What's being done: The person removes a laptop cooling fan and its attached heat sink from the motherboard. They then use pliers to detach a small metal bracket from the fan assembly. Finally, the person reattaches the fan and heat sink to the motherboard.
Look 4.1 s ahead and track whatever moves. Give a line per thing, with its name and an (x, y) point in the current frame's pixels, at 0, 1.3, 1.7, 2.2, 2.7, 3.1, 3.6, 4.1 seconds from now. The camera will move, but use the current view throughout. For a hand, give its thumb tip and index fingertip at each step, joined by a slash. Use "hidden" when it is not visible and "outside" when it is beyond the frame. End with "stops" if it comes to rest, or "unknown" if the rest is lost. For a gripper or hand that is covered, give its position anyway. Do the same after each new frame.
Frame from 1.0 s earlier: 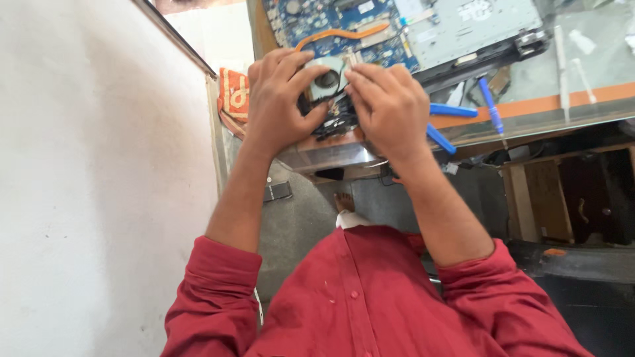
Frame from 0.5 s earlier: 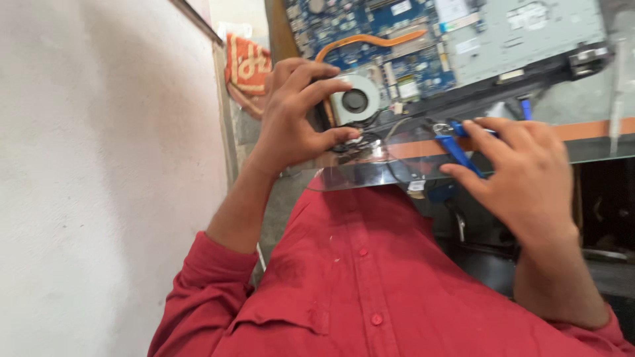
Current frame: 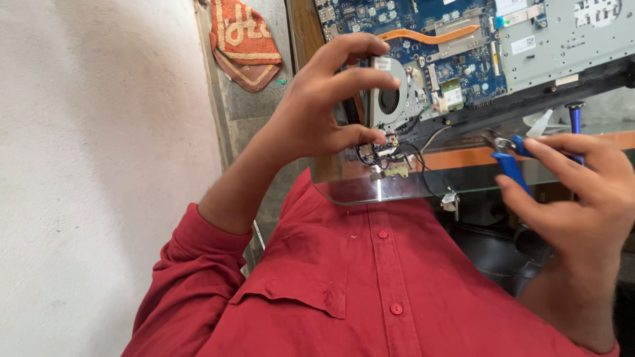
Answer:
laptop cooling fan: (387, 94) (352, 92) hidden hidden hidden hidden hidden hidden
blue-handled pliers: (513, 157) (502, 138) (490, 141) (438, 126) (441, 128) (444, 131) (447, 134) (474, 128)
left hand: (383, 146)/(390, 88) (351, 52)/(357, 72) (406, 167)/(398, 146) (382, 173)/(393, 160) (393, 163)/(388, 134) (393, 160)/(384, 136) (389, 162)/(384, 136) (395, 165)/(385, 141)
right hand: (506, 174)/(529, 143) (536, 152)/(495, 129) (494, 158)/(485, 125) (446, 158)/(428, 127) (455, 161)/(424, 130) (458, 167)/(428, 136) (455, 176)/(428, 139) (495, 165)/(455, 136)

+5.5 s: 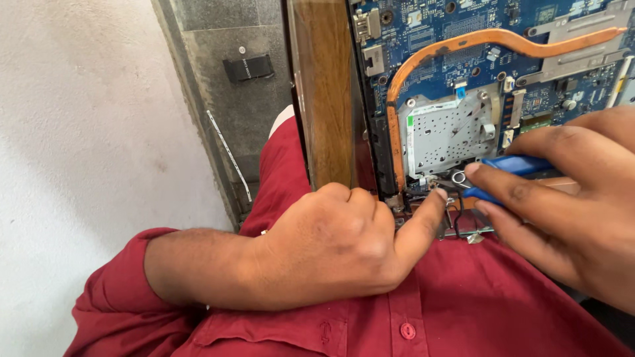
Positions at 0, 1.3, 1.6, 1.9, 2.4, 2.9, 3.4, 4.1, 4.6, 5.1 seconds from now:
blue-handled pliers: (492, 176) (483, 184) (486, 187) (496, 178) (496, 187) (501, 174) (507, 178) (538, 170) (494, 177) (487, 195)
left hand: (392, 227)/(428, 189) (404, 212)/(420, 183) (402, 213)/(422, 183) (407, 208)/(423, 181) (415, 206)/(429, 178) (412, 210)/(434, 178) (414, 211)/(435, 178) (388, 217)/(427, 179) (378, 219)/(414, 185) (384, 219)/(412, 183)
right hand: (500, 207)/(478, 167) (498, 218)/(474, 165) (501, 223)/(483, 172) (498, 217)/(478, 167) (481, 214)/(478, 175) (499, 210)/(491, 165) (500, 209)/(491, 165) (523, 200)/(509, 155) (490, 209)/(473, 169) (469, 222)/(462, 181)

